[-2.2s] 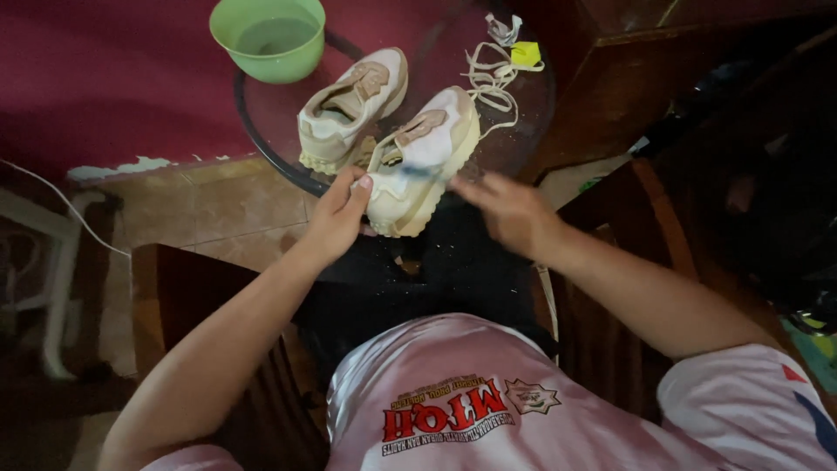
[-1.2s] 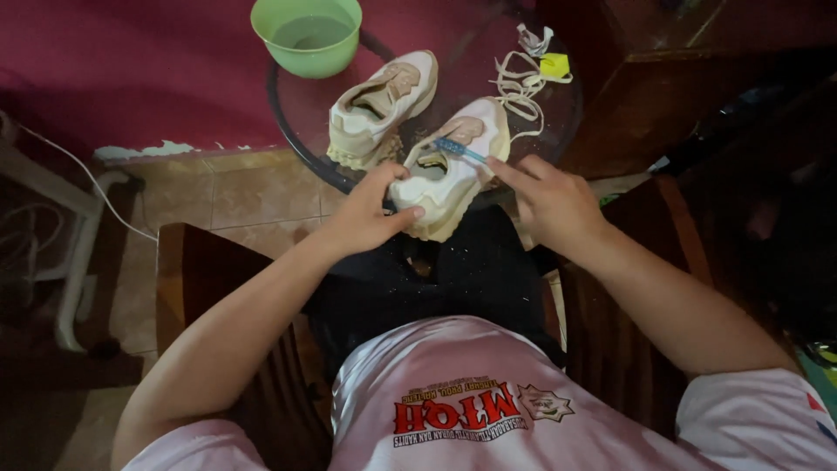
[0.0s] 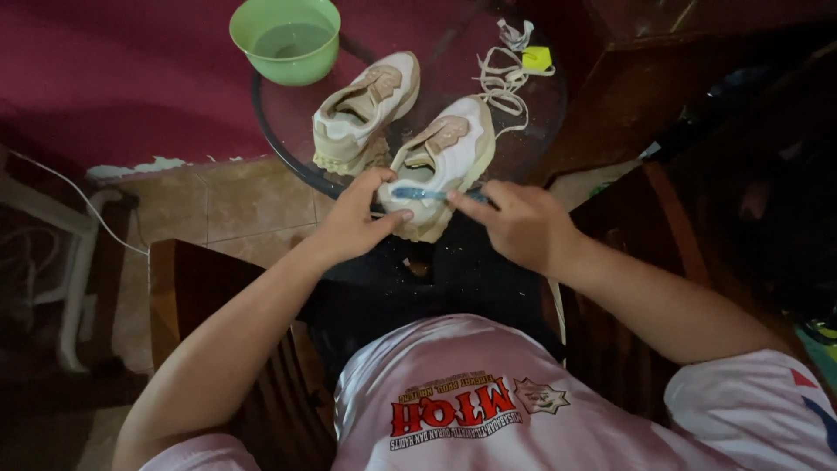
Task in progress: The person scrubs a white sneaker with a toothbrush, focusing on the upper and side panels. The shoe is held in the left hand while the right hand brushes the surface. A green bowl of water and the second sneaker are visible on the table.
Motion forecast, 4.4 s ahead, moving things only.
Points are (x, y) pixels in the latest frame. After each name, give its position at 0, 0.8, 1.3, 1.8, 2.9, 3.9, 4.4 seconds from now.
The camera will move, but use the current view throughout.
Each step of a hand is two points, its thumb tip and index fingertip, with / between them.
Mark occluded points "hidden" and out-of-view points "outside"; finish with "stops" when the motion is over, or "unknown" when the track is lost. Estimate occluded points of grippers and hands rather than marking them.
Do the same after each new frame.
white and beige sneaker: (439, 166) (434, 162) (432, 165) (422, 157) (435, 168) (442, 173) (446, 175)
blue toothbrush: (432, 195) (441, 193) (486, 139) (461, 167) (486, 135) (472, 161) (483, 148)
left hand: (411, 210)/(396, 179) (397, 204)/(385, 185) (391, 206)/(379, 188) (387, 188)/(370, 191) (410, 202)/(386, 194) (415, 210)/(392, 187) (422, 214)/(399, 191)
right hand: (489, 208)/(451, 196) (494, 202)/(461, 191) (524, 177)/(502, 147) (502, 192)/(478, 171) (527, 166)/(495, 143) (521, 175)/(489, 162) (528, 167)/(498, 152)

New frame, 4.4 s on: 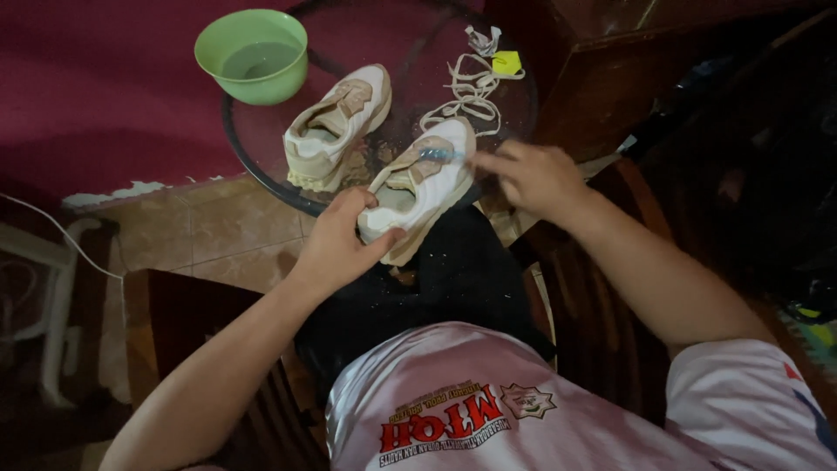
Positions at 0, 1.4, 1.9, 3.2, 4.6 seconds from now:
white and beige sneaker: (420, 187) (423, 189) (426, 191) (414, 190) (403, 189)
blue toothbrush: (456, 157) (491, 123) (485, 127) (451, 156) (442, 216)
left hand: (399, 229)/(374, 207) (405, 234)/(379, 211) (406, 235)/(384, 214) (404, 226)/(396, 211) (376, 225)/(368, 212)
right hand: (503, 173)/(472, 160) (531, 140)/(508, 127) (522, 146)/(503, 137) (514, 178)/(484, 159) (476, 204)/(458, 200)

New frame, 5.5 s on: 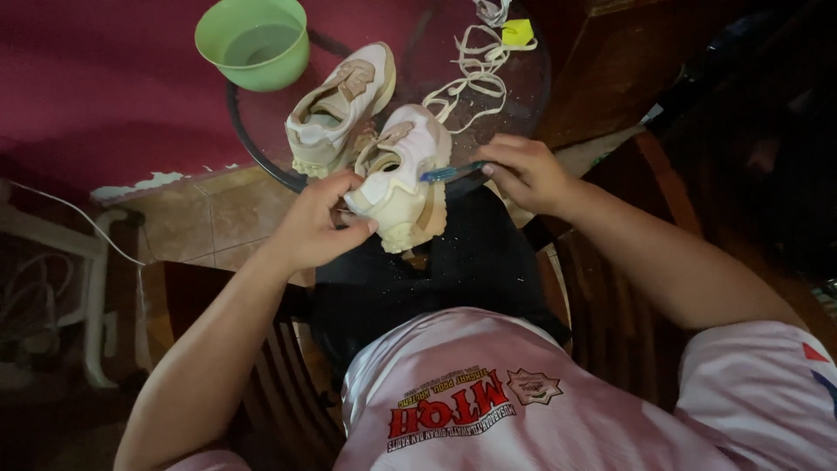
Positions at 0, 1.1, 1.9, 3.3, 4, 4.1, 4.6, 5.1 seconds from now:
white and beige sneaker: (403, 177) (401, 178) (401, 177) (393, 172) (399, 173) (404, 171) (428, 155) (441, 132)
blue toothbrush: (456, 171) (458, 158) (494, 113) (467, 122) (469, 141) (457, 154) (493, 94) (518, 83)
left hand: (374, 222)/(368, 206) (370, 223)/(366, 205) (370, 221)/(365, 204) (363, 209)/(356, 191) (369, 203)/(365, 185) (377, 191)/(370, 171) (462, 113)/(430, 115) (404, 184)/(381, 118)
right hand: (484, 162)/(467, 157) (483, 157)/(470, 149) (524, 130)/(513, 122) (498, 143)/(486, 130) (504, 153)/(486, 139) (497, 165)/(482, 151) (464, 176)/(499, 87) (482, 144)/(503, 99)

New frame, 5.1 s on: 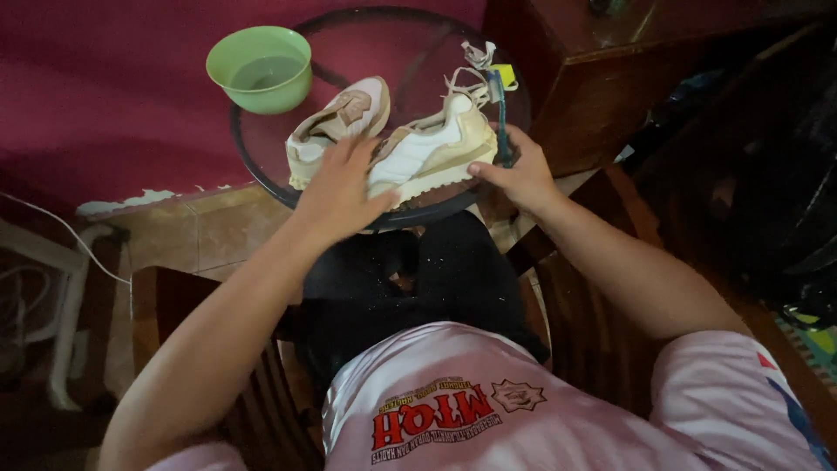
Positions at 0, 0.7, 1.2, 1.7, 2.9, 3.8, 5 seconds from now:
white and beige sneaker: (432, 154) (403, 177) (387, 179) (386, 179) (380, 181) (383, 176) (384, 174)
blue toothbrush: (501, 115) (495, 104) (478, 141) (480, 131) (469, 158) (439, 170) (464, 171)
left hand: (396, 199)/(378, 139) (340, 225)/(340, 185) (334, 226)/(323, 184) (336, 227)/(324, 182) (338, 226)/(305, 175) (347, 220)/(311, 185) (347, 221)/(314, 187)
right hand: (468, 167)/(488, 128) (509, 135)/(501, 120) (500, 158)/(493, 151) (496, 145)/(487, 139) (499, 167)/(487, 158) (478, 181)/(463, 163) (503, 174)/(485, 160)

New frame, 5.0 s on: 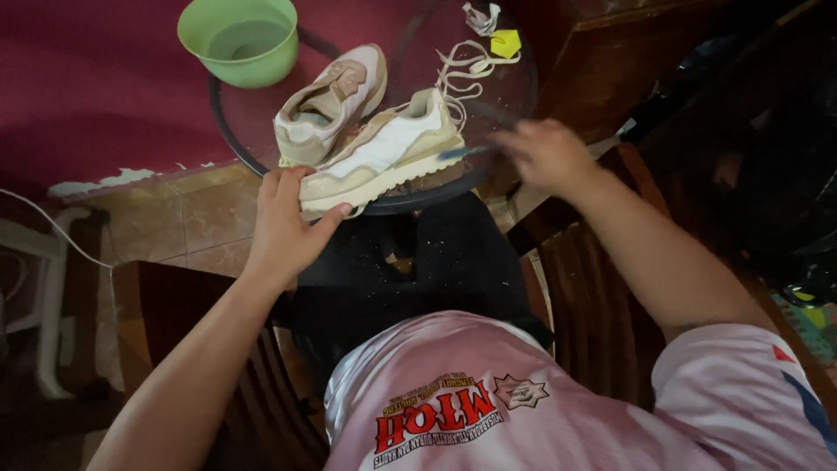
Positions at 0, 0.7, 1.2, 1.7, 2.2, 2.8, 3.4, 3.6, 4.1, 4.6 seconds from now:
white and beige sneaker: (386, 156) (381, 159) (381, 156) (388, 162) (401, 169) (398, 172) (394, 162) (384, 151) stops
blue toothbrush: (471, 150) (439, 158) (418, 154) (394, 190) (425, 167) (407, 185) (421, 175) (463, 122) (478, 107) (463, 109)
left hand: (347, 209)/(310, 171) (350, 211)/(310, 173) (352, 209)/(312, 174) (367, 227)/(323, 182) (377, 237)/(338, 188) (367, 220)/(329, 178) (360, 205)/(325, 172) (350, 198)/(323, 174) (348, 193)/(325, 172) (335, 190)/(323, 172)
right hand: (512, 153)/(494, 138) (487, 172)/(463, 154) (464, 175)/(449, 162) (454, 203)/(435, 189) (478, 192)/(451, 170) (470, 203)/(448, 190) (482, 179)/(453, 162) (520, 141)/(494, 128) (515, 128)/(497, 114) (503, 134)/(492, 121)

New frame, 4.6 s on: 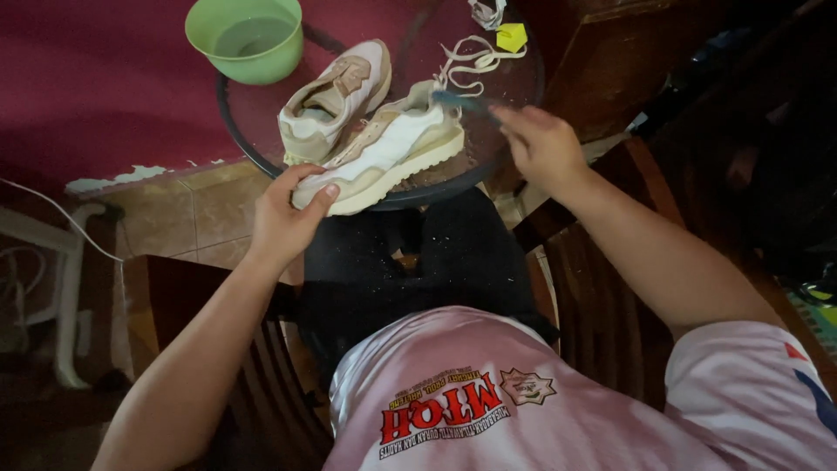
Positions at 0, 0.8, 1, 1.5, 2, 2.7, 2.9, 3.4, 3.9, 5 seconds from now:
blue toothbrush: (467, 105) (429, 156) (418, 166) (427, 162) (438, 149) (490, 104) (477, 120) (404, 192) (409, 193) (430, 171)
left hand: (337, 187)/(326, 168) (334, 178)/(319, 163) (334, 177)/(320, 164) (330, 172)/(319, 162) (326, 167)/(317, 163) (326, 178)/(320, 168) (328, 181)/(321, 168) (329, 179)/(325, 168) (339, 187)/(335, 172) (352, 201)/(345, 180)
right hand: (507, 130)/(496, 117) (492, 169)/(458, 147) (478, 185)/(443, 159) (485, 183)/(455, 162) (488, 168)/(469, 148) (527, 130)/(511, 110) (506, 147)/(494, 127) (447, 206)/(429, 191) (459, 196)/(436, 186) (482, 186)/(456, 164)

